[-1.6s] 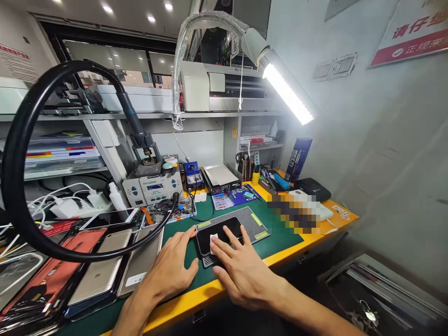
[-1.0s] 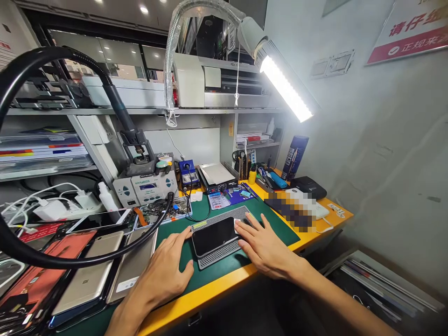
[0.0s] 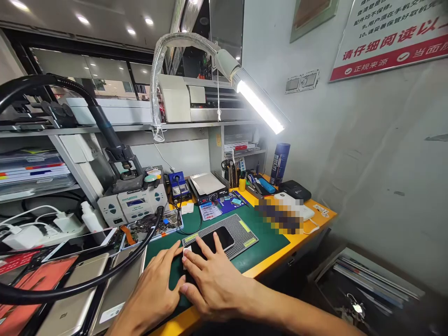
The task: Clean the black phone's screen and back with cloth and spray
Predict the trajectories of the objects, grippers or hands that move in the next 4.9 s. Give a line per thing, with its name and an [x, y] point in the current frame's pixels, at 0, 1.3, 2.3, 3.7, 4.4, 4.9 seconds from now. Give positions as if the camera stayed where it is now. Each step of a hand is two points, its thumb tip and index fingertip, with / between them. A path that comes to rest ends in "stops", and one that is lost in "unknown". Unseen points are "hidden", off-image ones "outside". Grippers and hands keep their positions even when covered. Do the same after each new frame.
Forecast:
black smartphone: [209, 246] [204, 248] [209, 248] [202, 224] [203, 226] [208, 229]
small white cleaning cloth: [188, 252] [194, 240] [234, 236] [236, 222] [221, 240] [220, 229]
left hand: [177, 273]/[180, 244] [184, 274]/[181, 242] [193, 266]/[187, 234] [193, 205]/[207, 203] [188, 201]/[208, 200] [193, 203]/[215, 205]
right hand: [181, 291]/[179, 259] [194, 263]/[188, 244] [238, 251]/[229, 240] [241, 216]/[237, 219] [221, 246]/[220, 248] [218, 227]/[222, 231]

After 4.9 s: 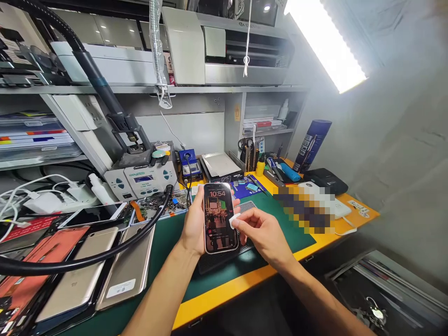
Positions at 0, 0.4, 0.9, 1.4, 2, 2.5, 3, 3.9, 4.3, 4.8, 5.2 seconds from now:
black smartphone: [220, 218] [220, 217] [218, 217] [218, 217] [220, 218] [220, 217] [213, 214] [206, 210] [207, 210] [209, 210] [210, 212]
small white cleaning cloth: [234, 221] [231, 192] [236, 199] [232, 199] [228, 192] [229, 205] [225, 210] [214, 228] [233, 224] [250, 219] [250, 219]
left hand: [204, 187]/[229, 191] [209, 188]/[228, 188] [205, 187]/[224, 189] [207, 189]/[224, 191] [209, 188]/[230, 190] [209, 188]/[230, 189] [199, 188]/[222, 188] [183, 191]/[208, 186] [186, 190]/[211, 186] [188, 188]/[213, 183] [190, 188]/[216, 185]
right hand: [232, 220]/[237, 223] [226, 190]/[233, 193] [233, 188]/[233, 190] [231, 188]/[228, 196] [224, 198]/[225, 204] [223, 207]/[221, 204] [220, 215]/[228, 237] [201, 233]/[211, 231] [222, 218]/[222, 241] [240, 218]/[247, 230] [244, 222]/[245, 232]

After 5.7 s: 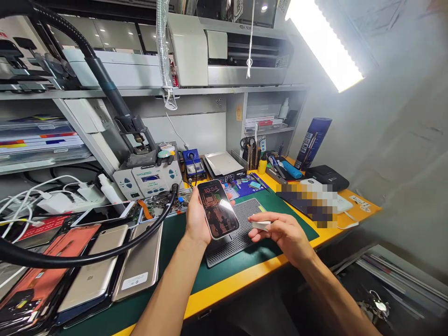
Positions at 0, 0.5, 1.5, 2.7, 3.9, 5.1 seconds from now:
small white cleaning cloth: [261, 225] [243, 226] [243, 213] [238, 209] [241, 206] [218, 209]
left hand: [199, 186]/[222, 183] [201, 185]/[225, 184] [204, 186]/[228, 185] [207, 188]/[230, 185] stops
right hand: [262, 220]/[251, 221] [241, 224]/[242, 223] [244, 206]/[246, 229] [234, 201]/[232, 233] [237, 198]/[236, 224] [214, 209]/[216, 210]

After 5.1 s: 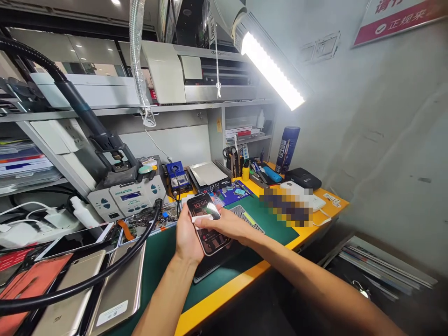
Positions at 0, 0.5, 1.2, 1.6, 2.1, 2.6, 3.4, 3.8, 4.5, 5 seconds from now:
black smartphone: [208, 224] [211, 225] [210, 224] [210, 224] [210, 224] [207, 228] [207, 241] [206, 249] [212, 231] [211, 236]
small white cleaning cloth: [202, 220] [218, 203] [220, 218] [206, 213] [219, 202] [238, 197] [237, 204] [235, 236] [248, 226] [237, 230]
left hand: [192, 201]/[213, 195] [195, 203]/[214, 197] [196, 202]/[217, 198] [196, 201]/[214, 196] [196, 202]/[212, 197] [191, 208]/[207, 204] unknown
right hand: [196, 222]/[200, 222] [215, 198]/[214, 215] [213, 221]/[223, 218] [197, 220]/[204, 211] [218, 196]/[218, 211] [233, 208]/[238, 203] [236, 200]/[236, 202] [240, 239]/[232, 236] [251, 228]/[244, 223] [242, 235]/[236, 231]

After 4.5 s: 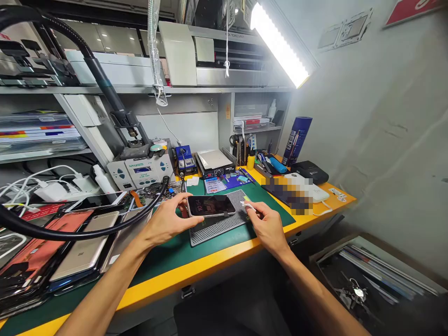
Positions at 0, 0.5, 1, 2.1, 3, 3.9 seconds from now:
small white cleaning cloth: [246, 205] [235, 209] [231, 213] [190, 223] [189, 208] [222, 196]
left hand: [203, 218]/[194, 197] [203, 227]/[195, 211] [195, 230]/[191, 211] [176, 226]/[187, 219] [175, 221]/[185, 215] [174, 225]/[182, 221]
right hand: [247, 207]/[242, 203] [239, 214]/[234, 209] [240, 223]/[229, 215] [196, 233]/[192, 227] [182, 220]/[188, 205] [218, 205]/[222, 194]

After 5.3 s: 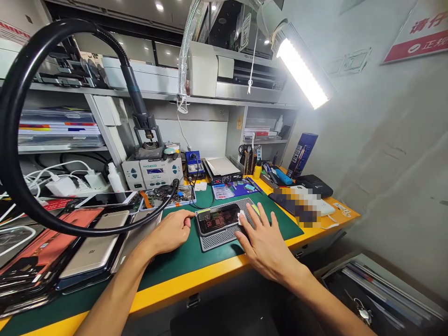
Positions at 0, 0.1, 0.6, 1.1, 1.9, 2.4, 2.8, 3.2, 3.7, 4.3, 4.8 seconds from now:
small white cleaning cloth: [241, 217] [239, 218] [205, 223] [221, 209] [229, 211] [202, 222] [237, 210] [241, 214] [227, 220] [199, 217] [226, 206]
right hand: [238, 233]/[239, 216] [235, 234]/[236, 217] [199, 241]/[200, 221] [220, 219]/[218, 207] [227, 224]/[226, 210] [197, 240]/[198, 221] [237, 222]/[234, 209] [241, 226]/[239, 212] [225, 236]/[224, 219] [195, 232]/[197, 213] [225, 215]/[225, 203]

